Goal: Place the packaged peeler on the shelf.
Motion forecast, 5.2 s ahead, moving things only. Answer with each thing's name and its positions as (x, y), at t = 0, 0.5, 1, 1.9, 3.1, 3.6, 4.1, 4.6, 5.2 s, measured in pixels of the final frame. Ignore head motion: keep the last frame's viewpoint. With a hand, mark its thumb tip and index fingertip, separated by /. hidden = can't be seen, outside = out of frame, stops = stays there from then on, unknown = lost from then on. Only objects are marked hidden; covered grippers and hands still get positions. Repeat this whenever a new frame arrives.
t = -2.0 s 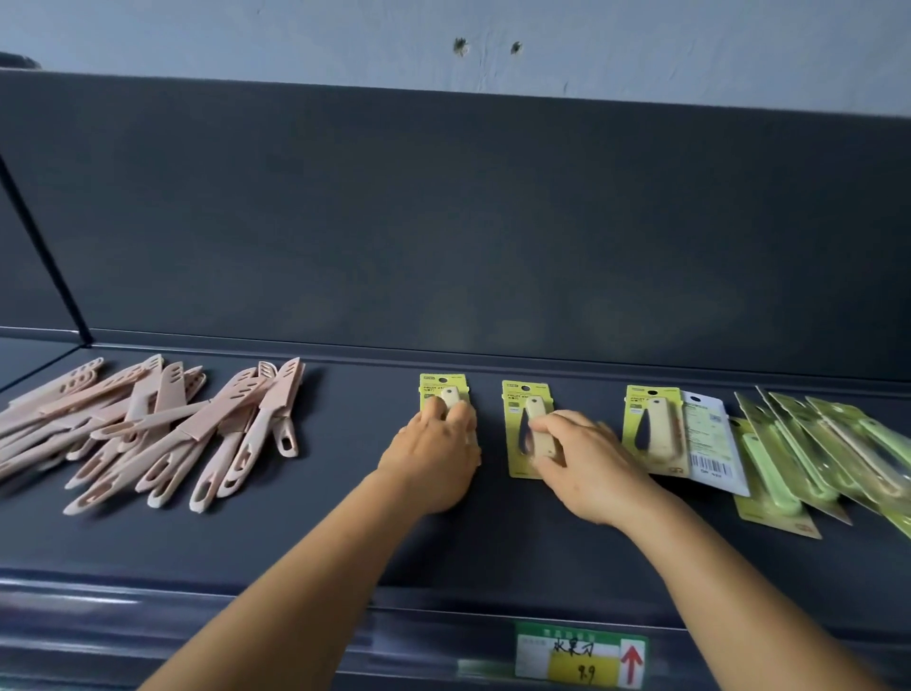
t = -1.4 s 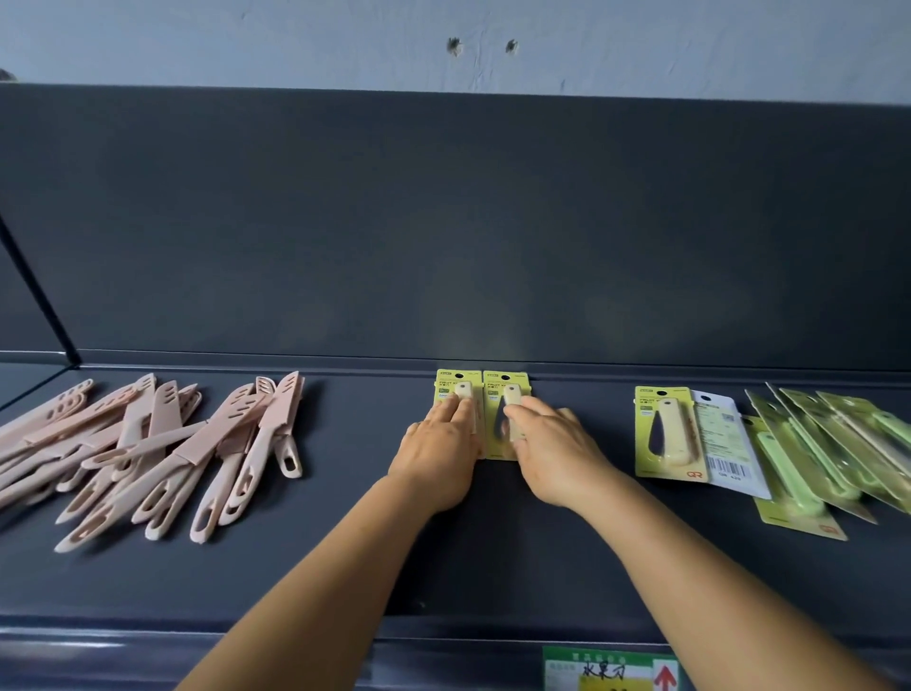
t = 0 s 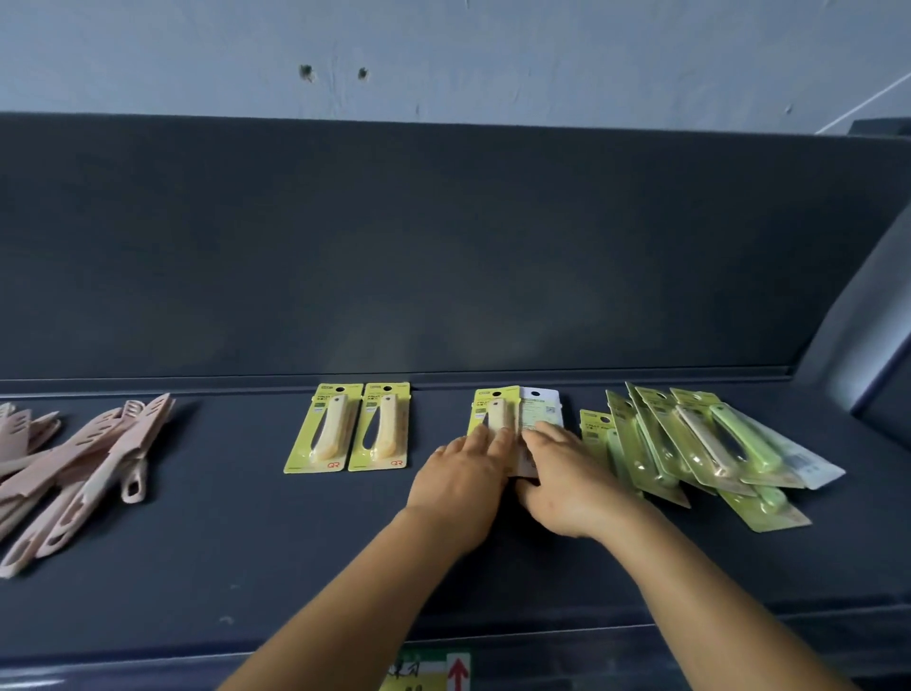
cream peeler in yellow-green pack: (494, 426) (459, 419) (440, 423) (430, 423) stops
cream peeler in yellow-green pack: (542, 426) (504, 417) (506, 412) (481, 424) stops
green peeler in yellow-green pack: (606, 453) (606, 453) (606, 453) (606, 453) (609, 459) (571, 437) (541, 418) stops
green peeler in yellow-green pack: (645, 449) (645, 449) (645, 449) (645, 449) (634, 440) (630, 434) (594, 419) (578, 417) (581, 419)
left hand: (495, 473)/(509, 411) (460, 453)/(472, 394) (438, 449)/(453, 387) (444, 443)/(448, 398) (627, 501)/(610, 437) (592, 470)/(564, 424) (543, 441)/(547, 405) (543, 442)/(554, 396) (666, 461)/(665, 400)
right hand: (514, 472)/(519, 426) (487, 455)/(481, 413) (538, 445)/(512, 415) (487, 453)/(481, 406) (611, 454)/(608, 411) (606, 451)/(596, 421) (576, 449)/(556, 401) (600, 445)/(573, 402) (685, 429)/(669, 389)

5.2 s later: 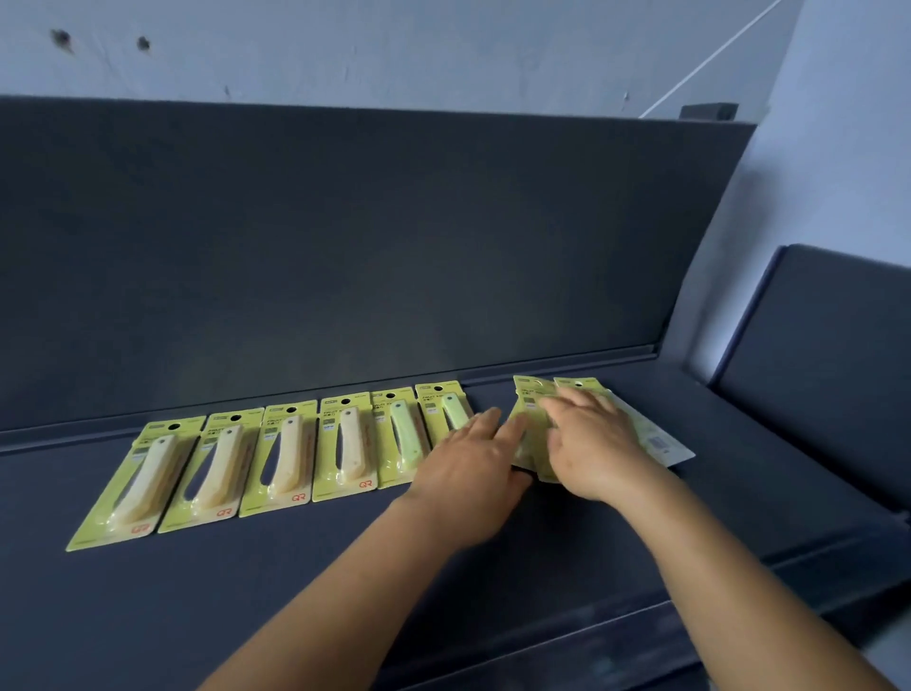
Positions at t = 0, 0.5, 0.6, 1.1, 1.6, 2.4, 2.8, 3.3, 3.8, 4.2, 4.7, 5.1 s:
green peeler in yellow-green pack: (525, 433) (530, 421) (523, 419) (502, 414) stops
cream peeler in yellow-green pack: (548, 427) (577, 415) (576, 417) (548, 404) (564, 399) stops
green peeler in yellow-green pack: (632, 474) (632, 474) (632, 474) (632, 474) (632, 474) (605, 409) (583, 401) (580, 397) (588, 393) stops
green peeler in yellow-green pack: (656, 439) (656, 439) (656, 439) (656, 439) (656, 439) (656, 439) (656, 439) (656, 439) (607, 407) (600, 388) (621, 355) (605, 402)
green peeler in yellow-green pack: (598, 416) (598, 416) (598, 416) (598, 416) (616, 408) (642, 400) (623, 394) (623, 387) (660, 382) (672, 383) (682, 388) (690, 392)
left hand: (527, 463)/(526, 398) (540, 461)/(534, 422) (539, 452)/(533, 412) (532, 442)/(521, 402) (581, 440)/(573, 396) (643, 438)/(603, 395) (602, 434)/(590, 390) (587, 432)/(589, 389) (664, 439)/(648, 378) (634, 400)/(635, 383) (679, 393)/(667, 353) (615, 420)/(595, 382)
right hand: (548, 425)/(536, 384) (568, 432)/(562, 391) (571, 433)/(564, 389) (572, 431)/(537, 378) (599, 421)/(599, 388) (649, 400)/(634, 378) (626, 397)/(615, 376) (631, 390)/(636, 360) (669, 383)/(672, 362) (675, 377)/(672, 384) (651, 341)/(628, 341) (613, 403)/(619, 375)

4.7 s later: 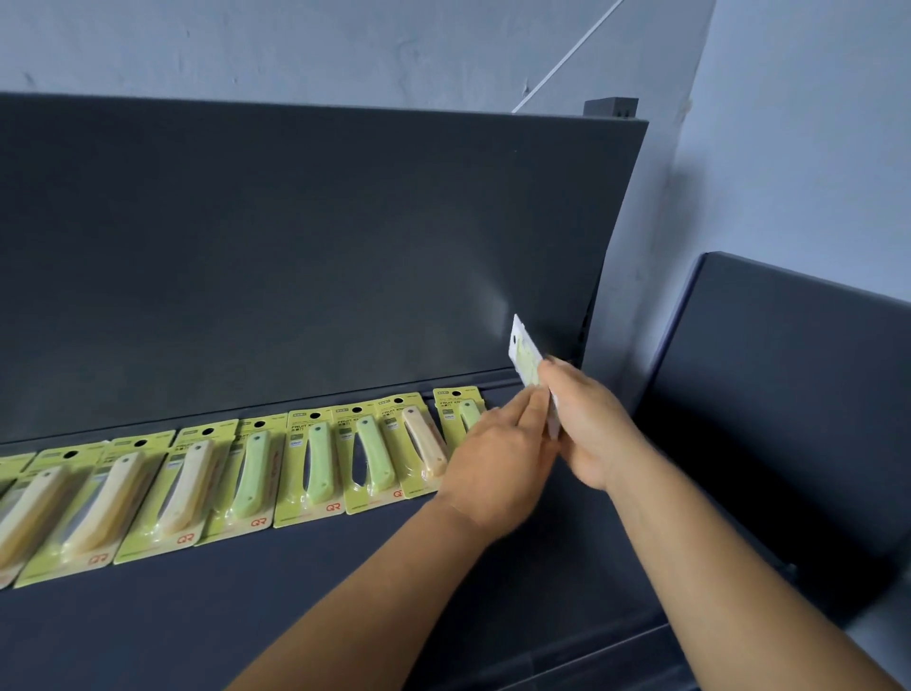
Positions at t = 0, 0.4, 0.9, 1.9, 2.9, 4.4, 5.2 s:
green peeler in yellow-green pack: (532, 373) (523, 421) (524, 419) (517, 416) (523, 418) (525, 418) (531, 418)
left hand: (554, 427)/(549, 379) (498, 453)/(487, 408) (493, 443)/(474, 394) (490, 464)/(478, 414) (489, 447)/(458, 395) (444, 467)/(420, 416) (455, 475)/(444, 416)
right hand: (533, 365)/(516, 364) (505, 431)/(520, 398) (541, 421)/(552, 384) (520, 438)/(508, 401) (545, 421)/(544, 381) (521, 421)/(535, 386) (493, 454)/(473, 402)

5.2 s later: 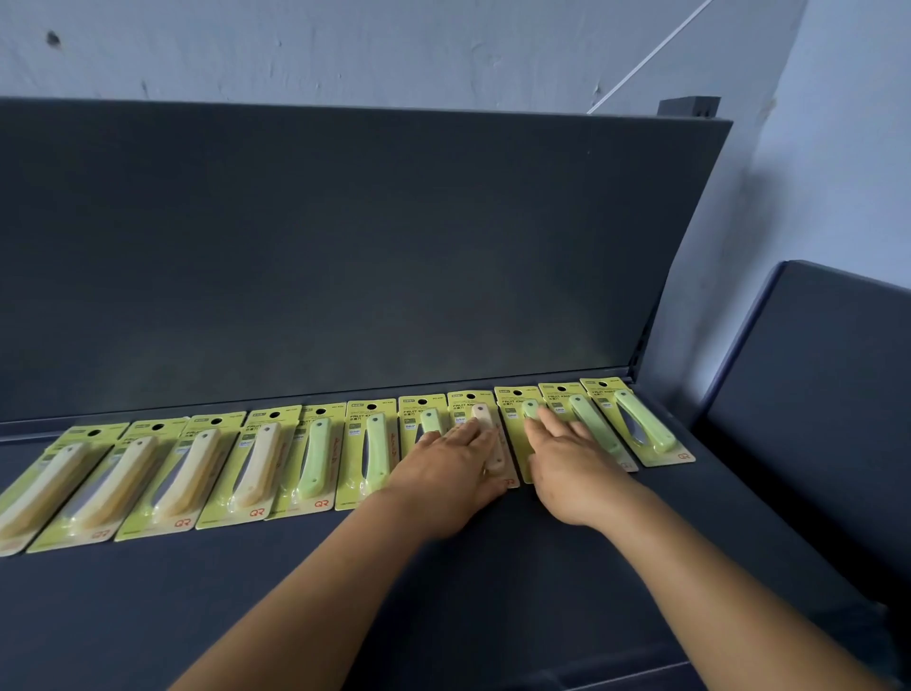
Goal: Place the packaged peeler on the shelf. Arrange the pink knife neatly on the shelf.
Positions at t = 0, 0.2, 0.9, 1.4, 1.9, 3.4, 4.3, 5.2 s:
left hand: (508, 475)/(498, 416) (513, 474)/(499, 418) (507, 478)/(484, 415) (91, 584)/(100, 496) outside outside outside outside
right hand: (546, 458)/(527, 404) (551, 461)/(526, 403) (518, 440)/(517, 392) (120, 542)/(154, 460) outside outside outside outside

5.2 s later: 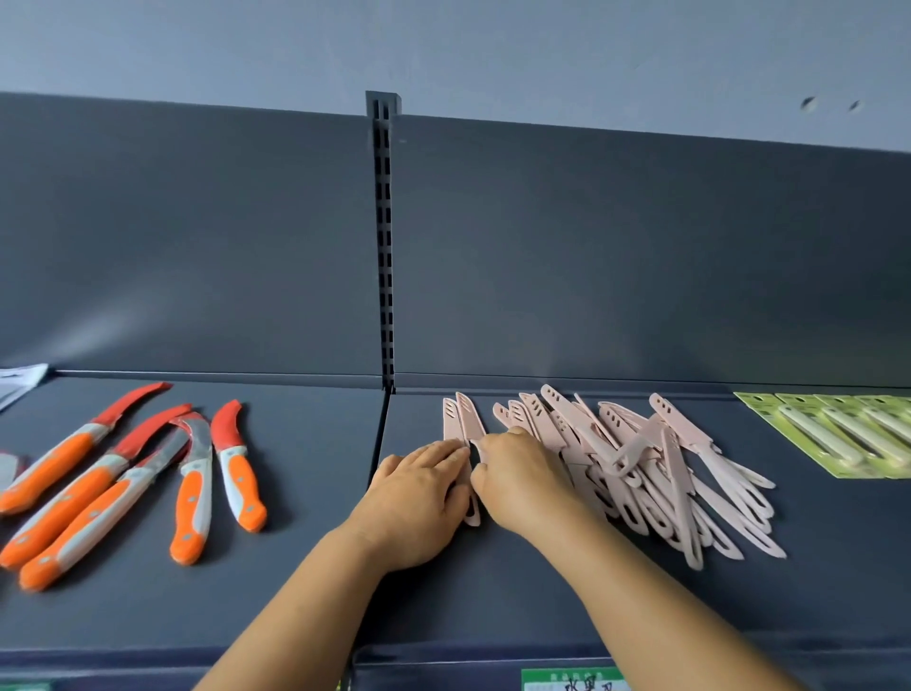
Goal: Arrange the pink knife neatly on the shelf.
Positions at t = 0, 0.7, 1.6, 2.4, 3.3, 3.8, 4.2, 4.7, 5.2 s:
pink knife with sheath: (475, 445) (471, 446) (455, 446) stops
pink knife with sheath: (528, 446) (520, 448) (480, 446) (476, 448) (468, 446) stops
pink knife with sheath: (548, 437) (548, 437) (548, 437) (530, 433) (491, 447) (483, 445) stops
pink knife with sheath: hidden hidden hidden (524, 435) (554, 440) (532, 442) (508, 443) stops
left hand: (465, 472)/(475, 433) (483, 476)/(487, 439) (473, 467)/(483, 438) (503, 483)/(499, 445) (528, 497)/(518, 443) (526, 496)/(507, 443) (520, 492)/(508, 447) (527, 486)/(519, 431) (538, 497)/(527, 445)
right hand: (491, 461)/(484, 459) (511, 473)/(519, 464) (495, 450)/(493, 462) (549, 452)/(524, 408) (561, 469)/(545, 446) (564, 458)/(546, 449) (529, 443)/(520, 439) (531, 451)/(507, 434) (585, 463)/(572, 431)

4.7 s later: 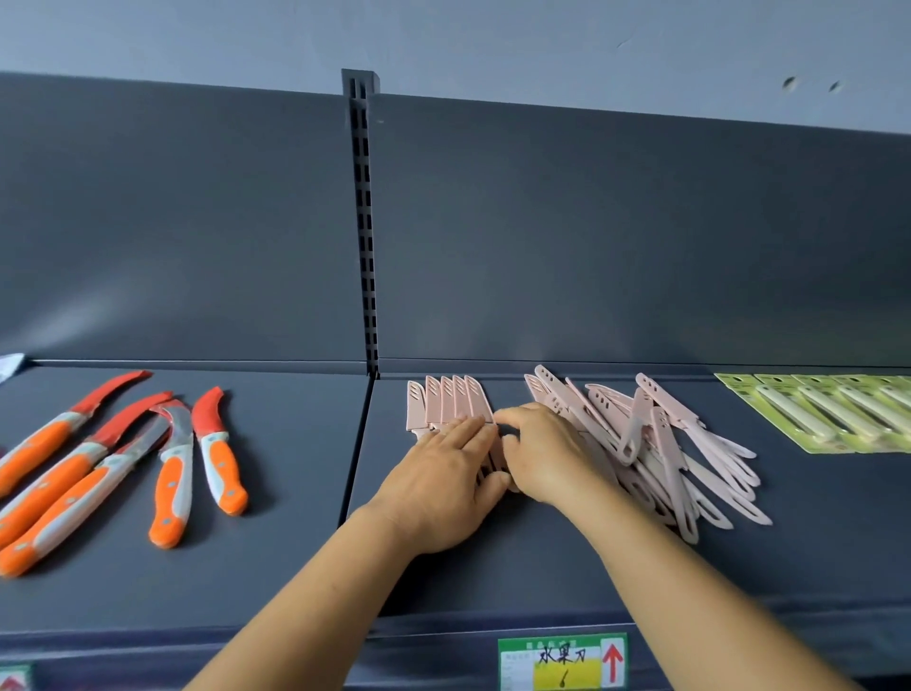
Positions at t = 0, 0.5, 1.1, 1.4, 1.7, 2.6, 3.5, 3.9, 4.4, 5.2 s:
pink knife with sheath: (572, 406) (573, 411) (545, 398) (507, 421) (501, 421) (498, 426) stops
pink knife with sheath: (552, 420) (552, 420) (552, 420) (552, 420) (552, 420) (556, 443) (514, 424) stops
left hand: (509, 466)/(501, 414) (520, 477)/(510, 427) (519, 475)/(508, 426) (518, 474)/(511, 425) (517, 473)/(507, 411) (528, 475)/(519, 430) (526, 467)/(524, 418) (559, 478)/(550, 434) (554, 479)/(539, 426) (552, 478)/(538, 427)
right hand: (514, 433)/(491, 417) (566, 443)/(554, 413) (577, 408)/(550, 391) (523, 433)/(505, 416) (512, 435)/(503, 436) (561, 469)/(547, 458) (529, 441)/(521, 446) (560, 441)/(536, 426) (592, 445)/(579, 444) (562, 433)/(554, 425)

